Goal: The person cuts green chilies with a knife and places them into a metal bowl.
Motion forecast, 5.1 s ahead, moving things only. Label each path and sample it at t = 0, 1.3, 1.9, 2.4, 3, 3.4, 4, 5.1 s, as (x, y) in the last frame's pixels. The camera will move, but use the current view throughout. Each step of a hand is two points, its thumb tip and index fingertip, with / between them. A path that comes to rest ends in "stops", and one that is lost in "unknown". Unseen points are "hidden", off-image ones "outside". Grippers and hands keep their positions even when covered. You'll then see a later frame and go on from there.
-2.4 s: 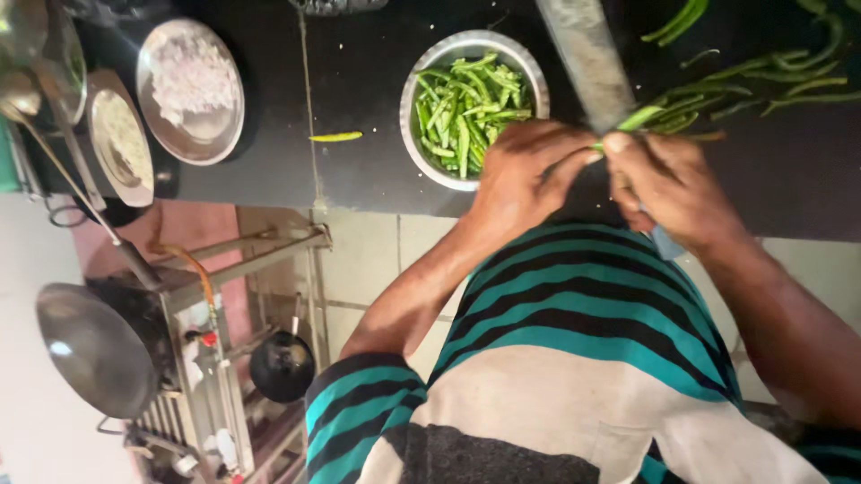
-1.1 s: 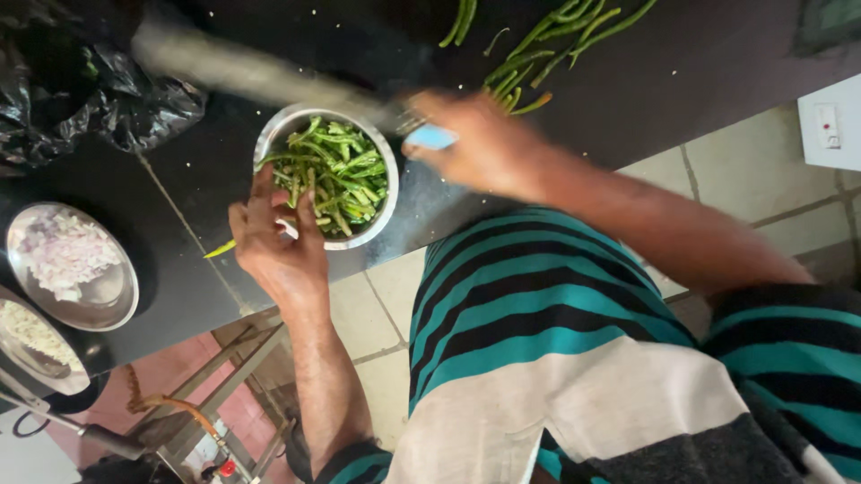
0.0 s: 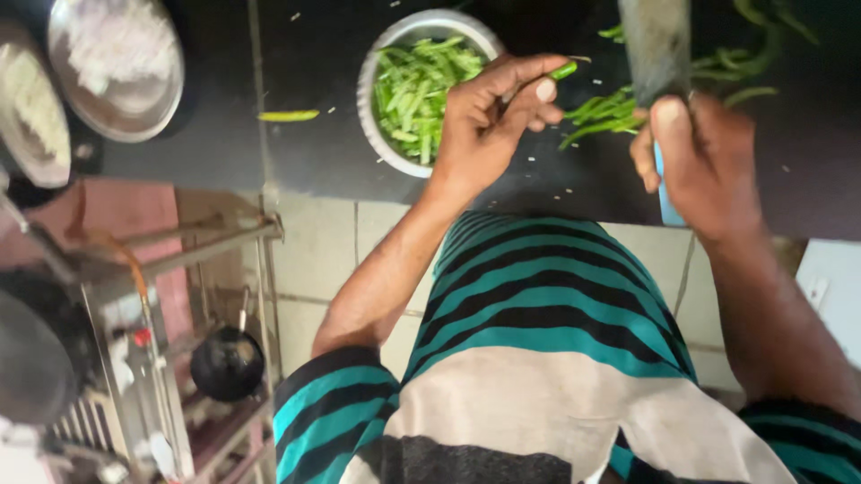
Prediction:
large knife with blue handle: (659, 74) (514, 59) (491, 55) (486, 55) (491, 56) (498, 72) (485, 105) (494, 61)
green chili: (558, 71) (529, 98) (527, 93) (539, 83) (553, 70) (545, 70) (512, 116) (511, 46)
left hand: (553, 90)/(566, 65) (518, 107)/(522, 105) (506, 108)/(509, 104) (505, 106)/(511, 97) (498, 103)/(505, 99) (489, 93)/(498, 100) (495, 123)/(501, 116) (439, 75)/(432, 67)
right hand: (651, 111)/(641, 131) (543, 106)/(561, 142) (523, 103)/(534, 126) (517, 95)/(538, 134) (518, 90)/(535, 134) (520, 82)/(521, 133) (557, 55)/(508, 179) (486, 71)/(507, 113)

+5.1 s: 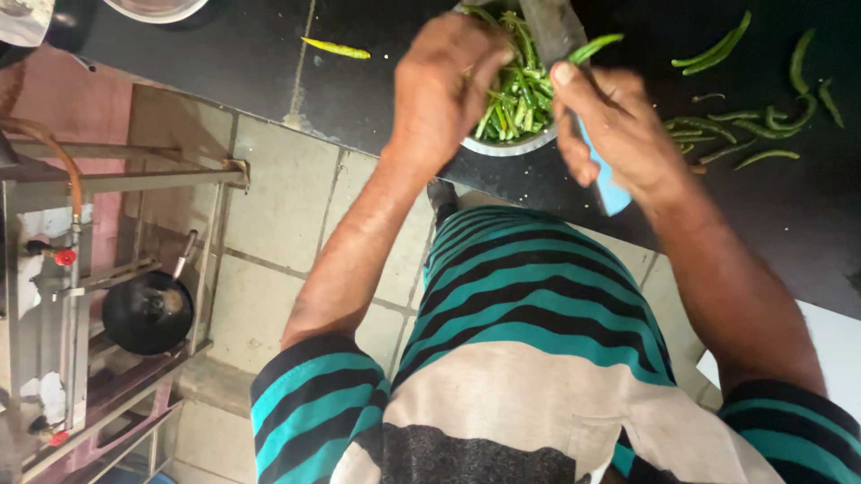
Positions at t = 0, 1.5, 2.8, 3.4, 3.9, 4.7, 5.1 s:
large knife with blue handle: (568, 60) (731, 103) (601, 59) (578, 51) (583, 53) (565, 68) (567, 98)
green chili: hidden (688, 99) (603, 96) (592, 85) (598, 81) (593, 82) (573, 106)
left hand: (508, 61)/(504, 50) (653, 129)/(670, 99) (582, 101)/(590, 85) (566, 100)/(572, 95) (558, 102)/(564, 92) (557, 94)/(558, 105) (553, 114)/(577, 89)
right hand: (559, 69)/(563, 116) (705, 125)/(736, 107) (621, 113)/(615, 135) (586, 102)/(583, 127) (591, 96)/(586, 131) (583, 90)/(567, 134) (648, 62)/(568, 167)

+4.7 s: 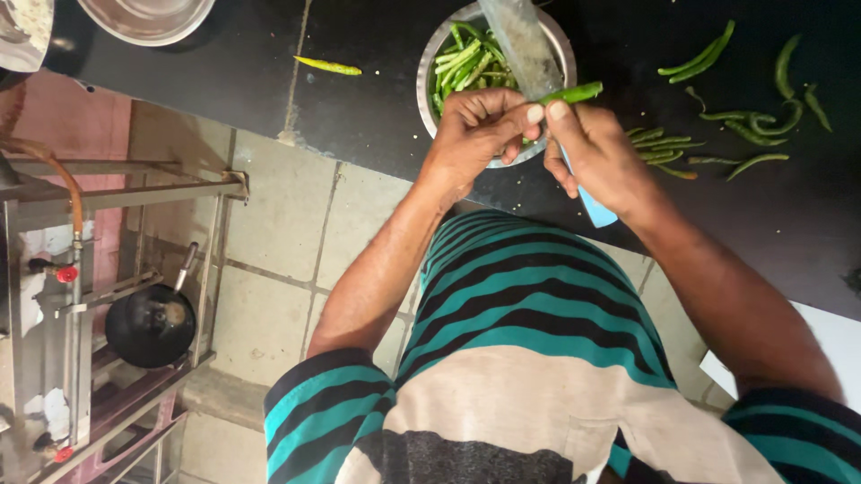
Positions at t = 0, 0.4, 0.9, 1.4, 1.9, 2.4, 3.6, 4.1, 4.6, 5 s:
large knife with blue handle: (541, 83) (541, 113) (546, 122) (631, 100) (535, 71) (545, 85) (812, 158) (833, 185) (827, 191) (813, 165)
green chili: (568, 95) (548, 119) (562, 137) (526, 75) (551, 87) (542, 94) hidden hidden hidden hidden
green chili: (753, 136) (753, 136) (753, 136) (753, 136) (753, 136) (753, 136) hidden hidden hidden (713, 92)
left hand: (534, 107)/(536, 118) (529, 128)/(552, 104) (535, 144)/(536, 139) (500, 103)/(508, 90) (527, 123)/(538, 109) (520, 118)/(525, 97) (538, 139)/(526, 58) (666, 120)/(691, 87) (701, 106)/(717, 91) (715, 106)/(717, 81)
right hand: (558, 104)/(546, 145) (616, 78)/(543, 179) (612, 100)/(554, 197) (659, 103)/(594, 163) (530, 105)/(542, 131) (547, 90)/(546, 141) (794, 127)/(801, 109) (810, 185)/(816, 178) (802, 191)/(821, 192) (787, 168)/(793, 180)

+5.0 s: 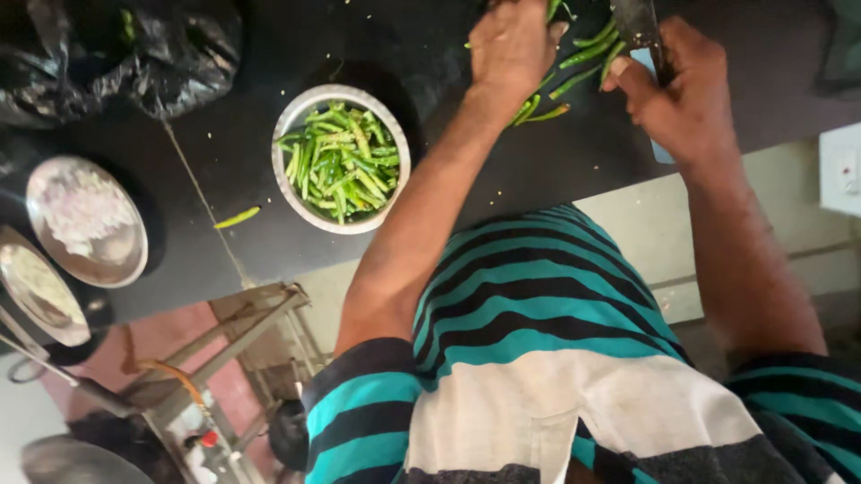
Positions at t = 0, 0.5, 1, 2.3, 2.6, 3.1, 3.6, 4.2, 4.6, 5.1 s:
large knife with blue handle: (642, 47) (566, 58) (469, 94) (364, 118) (401, 155) (397, 148) (369, 113) (333, 139) (317, 124) (382, 46)
green chili: (552, 11) (482, 36) (401, 106) (394, 129) (378, 151) (370, 138) (376, 130) (360, 158) (355, 132) hidden
left hand: (557, 25)/(541, 5) (475, 59)/(483, 29) (408, 114)/(410, 94) (385, 151)/(395, 150) (366, 168)/(363, 130) (368, 156)/(365, 140) (386, 162)/(384, 145) (364, 183)/(357, 171) (323, 174)/(313, 166) (325, 158)/(300, 145)
right hand: (620, 65)/(634, 72) (577, 82)/(576, 105) (479, 132)/(494, 150) (399, 142)/(430, 166) (417, 99)/(413, 201) (433, 97)/(424, 210) (380, 140)/(413, 160) (369, 163)/(410, 190) (353, 157)/(394, 180) (438, 103)/(449, 74)

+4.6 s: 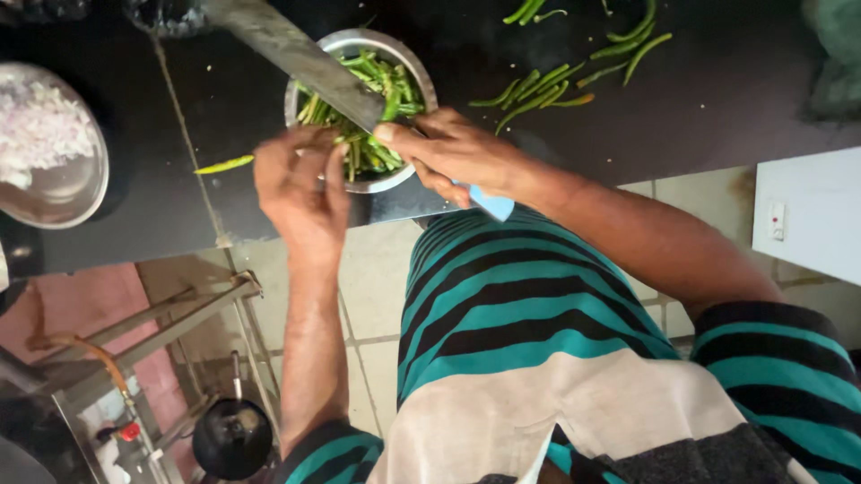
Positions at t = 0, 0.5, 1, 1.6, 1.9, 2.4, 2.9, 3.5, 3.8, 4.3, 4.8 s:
large knife with blue handle: (343, 91) (412, 27) (584, 2) (498, 64) (453, 79) (439, 74) (409, 72) (382, 79) (415, 123) (394, 133) (496, 76)
green chili: hidden hidden hidden (432, 57) (387, 71) (450, 93) (430, 92) (431, 93) (411, 119) (421, 131) (343, 90)
left hand: (342, 146)/(334, 134) (342, 131)/(321, 112) (496, 75)/(499, 34) (415, 77)/(428, 48) (359, 84)/(390, 63) (423, 103)/(439, 88) (411, 116)/(420, 104) (404, 120)/(411, 120) (378, 125)/(377, 84) (400, 142)/(402, 134) (336, 116)/(331, 97)
right hand: (378, 132)/(412, 163) (459, 94)/(474, 67) (568, 18)/(576, 6) (510, 95)/(511, 121) (469, 116)/(471, 135) (449, 107)/(456, 128) (425, 115)/(432, 122) (416, 119)/(440, 134) (443, 70)/(425, 171) (445, 91)/(429, 202) (544, 37)/(497, 149)

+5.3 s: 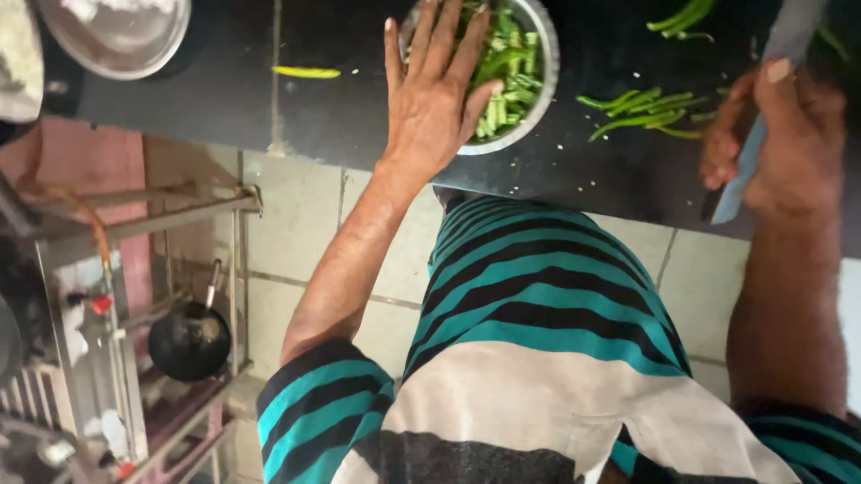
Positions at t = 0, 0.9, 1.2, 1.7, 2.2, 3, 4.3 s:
large knife with blue handle: (778, 74) (726, 87) (666, 71) (641, 82) (615, 75) (603, 57) (543, 70)
green chili: hidden (621, 87) (614, 93) (574, 73) (563, 68) (591, 98) (586, 89)
left hand: (493, 83)/(474, 14) (588, 99)/(599, 88) (624, 107)/(635, 87) (561, 74)/(584, 62) (548, 70)/(572, 58) (567, 118)/(573, 96) (548, 116)/(549, 122)
right hand: (776, 66)/(737, 111) (683, 113)/(705, 97) (624, 122)/(645, 104) (646, 118)/(625, 140) (614, 125)/(605, 149) (606, 104)/(601, 141) (567, 100)/(558, 144)

